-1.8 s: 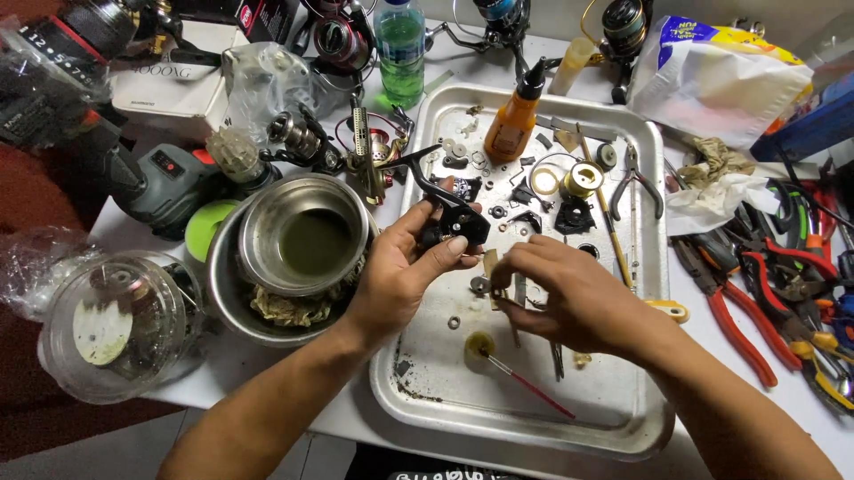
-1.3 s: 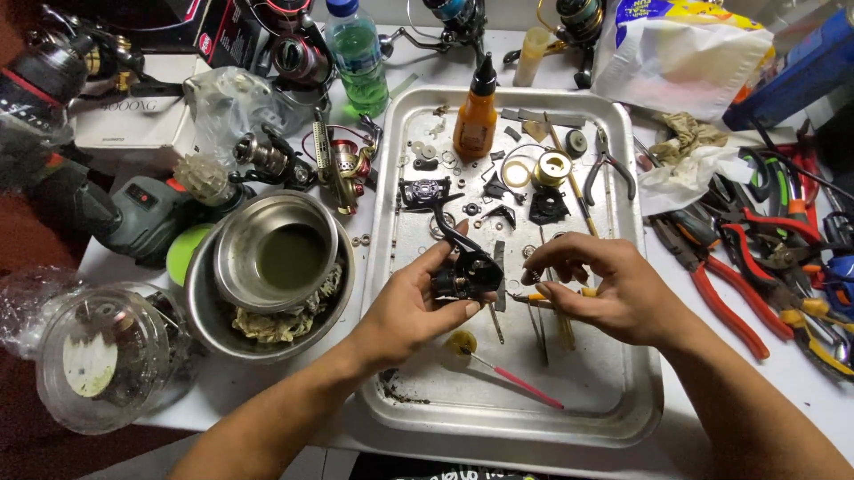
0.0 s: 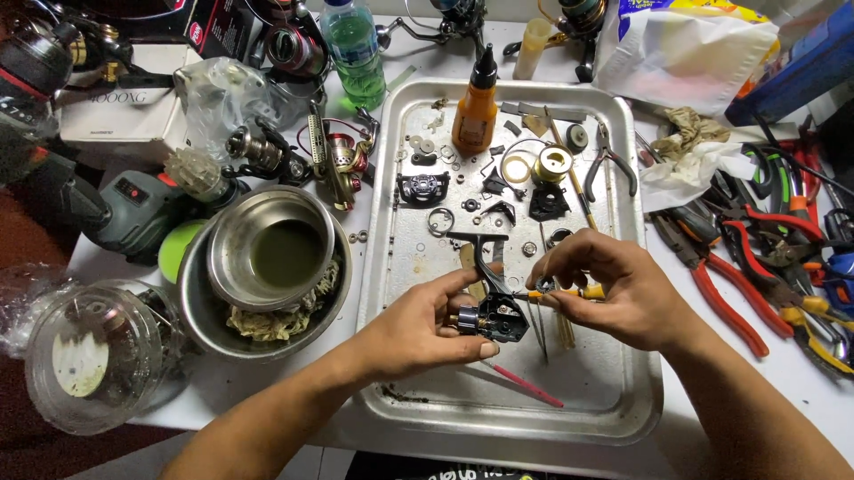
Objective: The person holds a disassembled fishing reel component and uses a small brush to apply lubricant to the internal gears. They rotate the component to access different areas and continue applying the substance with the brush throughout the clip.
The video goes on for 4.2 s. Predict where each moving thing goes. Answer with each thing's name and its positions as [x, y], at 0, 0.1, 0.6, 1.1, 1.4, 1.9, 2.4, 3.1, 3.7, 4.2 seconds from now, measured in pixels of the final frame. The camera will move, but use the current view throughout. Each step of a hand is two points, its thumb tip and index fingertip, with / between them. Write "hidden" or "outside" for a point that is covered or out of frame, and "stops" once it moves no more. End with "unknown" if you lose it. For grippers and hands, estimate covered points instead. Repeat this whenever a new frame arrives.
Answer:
black fishing reel body: [494, 312] [493, 312] [496, 313] [495, 312] [494, 312] [490, 313] [488, 312] [490, 313] [491, 309] [488, 292]
small round metal gear: [546, 284] [543, 287] [544, 284] [550, 282] [538, 289] [514, 317] hidden hidden [504, 321] [497, 307]
left hand: [491, 355]/[501, 278] [488, 354]/[491, 276] [490, 357]/[495, 282] [492, 352]/[496, 279] [498, 360]/[499, 279] [494, 350]/[507, 272] [498, 355]/[501, 272] [501, 356]/[504, 266] [499, 347]/[504, 265] [454, 275]/[491, 268]
right hand: [541, 302]/[546, 276] [539, 304]/[545, 281] [545, 298]/[537, 263] [555, 286]/[529, 276] [540, 305]/[530, 279] [521, 330]/[528, 316] [506, 338]/[505, 328] [507, 329]/[513, 321] [519, 311]/[518, 291] [517, 298]/[522, 287]

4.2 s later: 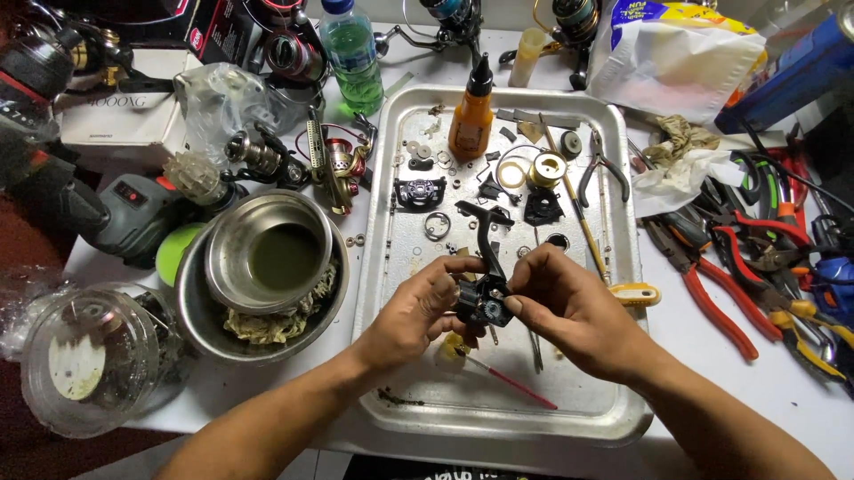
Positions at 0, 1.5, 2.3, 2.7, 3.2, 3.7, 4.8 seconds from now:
black fishing reel body: [483, 296] [420, 233] [419, 247] [417, 250] [424, 259] [425, 263] [444, 277]
small red-handled brush: [508, 381] [510, 361] [504, 329] [478, 338] [475, 345] [492, 342] [517, 299]
small round metal gear: [492, 311] [424, 251] [423, 264] [420, 268] [428, 276] [430, 279] [450, 294]
left hand: [450, 279]/[487, 272] [399, 251]/[413, 186] [416, 267]/[415, 194] [415, 273]/[412, 196] [421, 282]/[422, 202] [417, 294]/[425, 204] [435, 305]/[447, 217]
right hand: [511, 302]/[517, 291] [511, 369]/[527, 364] [493, 338]/[472, 330] [469, 343]/[453, 340] [466, 351]/[451, 341] [481, 349]/[463, 343] [504, 306]/[486, 299]

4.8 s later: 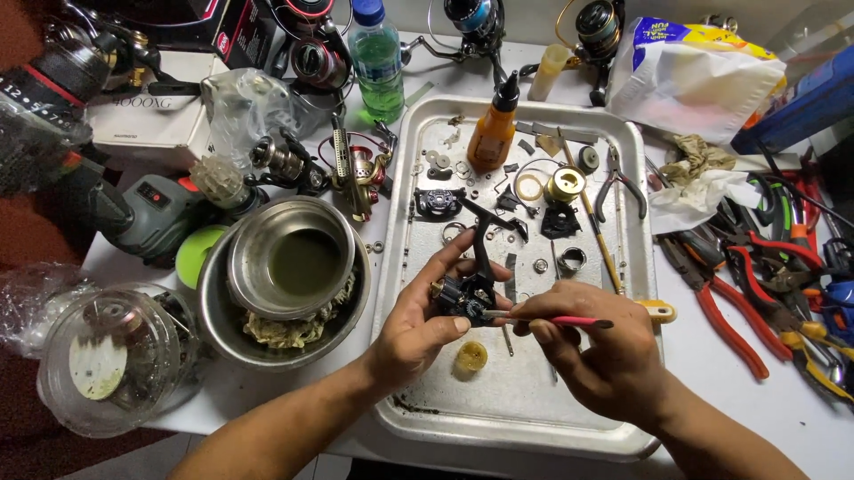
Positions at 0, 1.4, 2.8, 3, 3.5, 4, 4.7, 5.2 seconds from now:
small red-handled brush: [547, 319] [553, 320] [554, 335] [555, 330] [555, 332] [552, 324] [550, 333] [550, 339]
left hand: [463, 320]/[474, 232] [469, 329]/[476, 231] [481, 331]/[480, 236] [482, 329]/[480, 234] [478, 329]/[479, 234] [477, 328]/[480, 233] [469, 327]/[477, 235] [467, 325]/[475, 233]
right hand: [536, 326]/[516, 317] [537, 328]/[522, 315] [531, 333]/[517, 326] [533, 330]/[522, 323] [533, 336]/[526, 320] [542, 328]/[529, 315] [544, 326]/[532, 328] [540, 332]/[529, 331]

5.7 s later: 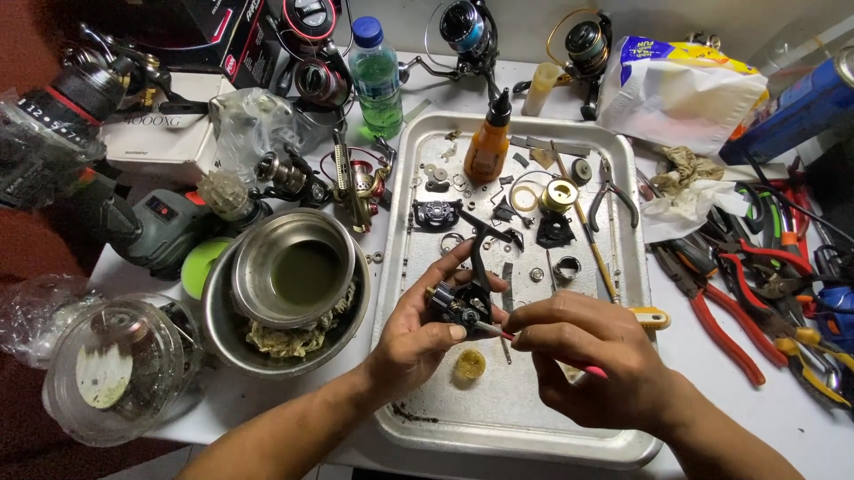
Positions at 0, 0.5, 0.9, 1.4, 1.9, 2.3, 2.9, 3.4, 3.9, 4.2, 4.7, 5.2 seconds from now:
black fishing reel body: [468, 300] [469, 299] [469, 299] [467, 302] [467, 301] [467, 299] [467, 301] [468, 303] [443, 273] [443, 274] [446, 278] [447, 281]
small red-handled brush: [540, 347] [540, 345] [554, 323] [539, 315] [547, 302] [544, 308] [543, 325] [552, 322] [512, 357] [504, 358] [495, 359] [492, 357]
small round metal gear: [471, 316] [470, 316] [471, 316] [469, 319] [469, 318] [470, 316] [470, 317] [471, 318] [449, 289] [449, 290] [451, 293] [452, 297]
left hand: [458, 330]/[473, 242] [459, 329]/[473, 244] [459, 331]/[473, 244] [458, 332]/[473, 242] [458, 332]/[470, 240] [458, 330]/[470, 241] [456, 332]/[472, 242] [460, 333]/[474, 243] [436, 293]/[433, 221] [436, 294]/[435, 223] [439, 298]/[440, 225] [440, 307]/[443, 229]
right hand: [531, 343]/[514, 342] [530, 343]/[516, 339] [543, 327]/[529, 315] [526, 317]/[532, 306] [539, 299]/[536, 310] [532, 305]/[530, 313] [526, 323]/[525, 317] [547, 320]/[544, 318] [487, 362]/[502, 359] [477, 359]/[496, 362] stops

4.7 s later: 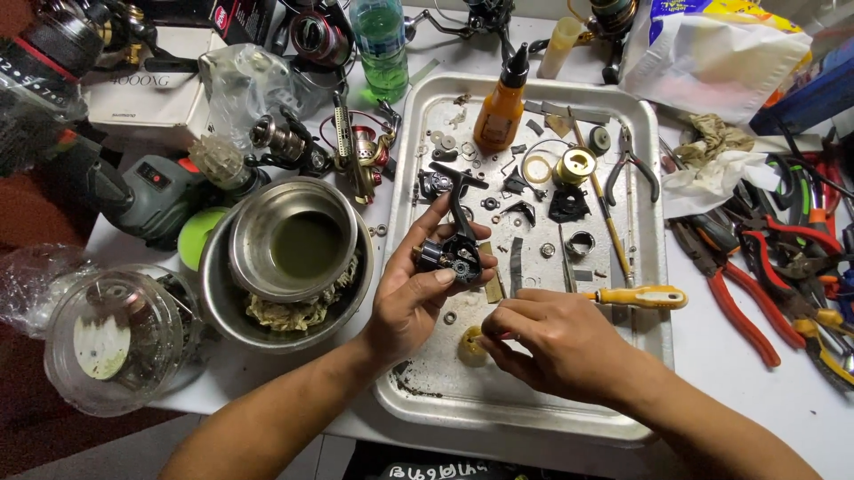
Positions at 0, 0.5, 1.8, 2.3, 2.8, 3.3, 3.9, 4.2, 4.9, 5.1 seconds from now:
black fishing reel body: [455, 252] [456, 256] [475, 274] stops
small red-handled brush: [504, 337] [501, 335] [548, 312] [550, 315] [549, 316] [548, 320] [548, 327] [546, 325] [552, 313] [552, 304]
small round metal gear: [460, 268] [461, 272] [479, 290] stops
left hand: [447, 274]/[449, 196] [448, 283]/[452, 199] [461, 311]/[476, 209] [461, 312]/[476, 211] [462, 312]/[480, 212] [462, 311]/[480, 213] [465, 314]/[480, 212] [465, 315]/[480, 213] [466, 315]/[481, 215] [471, 305]/[480, 214]
right hand: [480, 338]/[498, 339] [479, 337]/[499, 340] [531, 312]/[536, 303] [535, 320]/[535, 304] [531, 320]/[531, 307] [534, 322]/[530, 315] [531, 327]/[523, 320] [528, 324]/[521, 317] [537, 316]/[530, 306] [538, 306]/[534, 296]

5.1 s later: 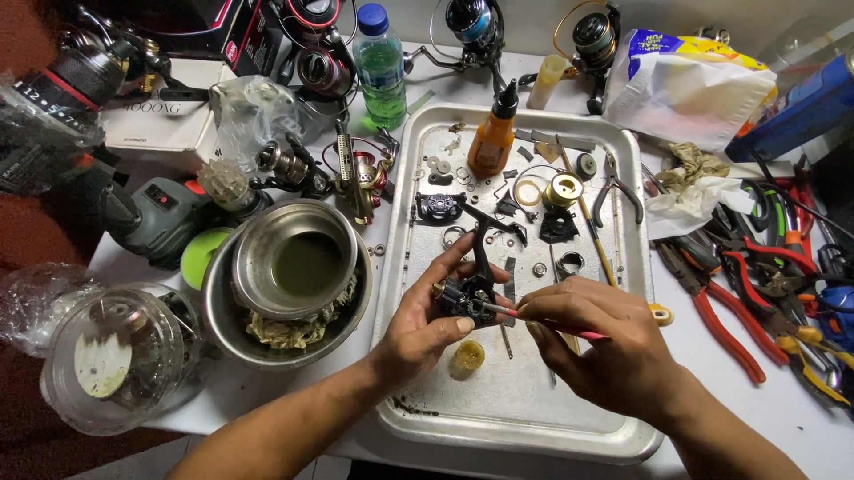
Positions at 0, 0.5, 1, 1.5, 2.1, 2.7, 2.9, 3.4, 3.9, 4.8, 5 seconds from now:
small red-handled brush: [542, 320] [545, 317] [542, 325] [557, 300] [548, 283] [548, 297] [544, 299] [543, 299] [528, 307] [539, 310] [543, 311]
left hand: [466, 321]/[474, 235] [467, 323]/[473, 235] [463, 323]/[469, 234] [461, 323]/[467, 230] [457, 321]/[468, 231] [455, 321]/[467, 228] [451, 321]/[465, 227] stops
right hand: [529, 321]/[525, 312] [531, 319]/[529, 310] [520, 328]/[531, 319] [547, 297]/[549, 308] [542, 281]/[533, 294] [540, 299]/[529, 293] [536, 306]/[522, 296] [538, 307]/[521, 297] [540, 322]/[516, 321] [542, 319]/[519, 313] [546, 319]/[523, 316]

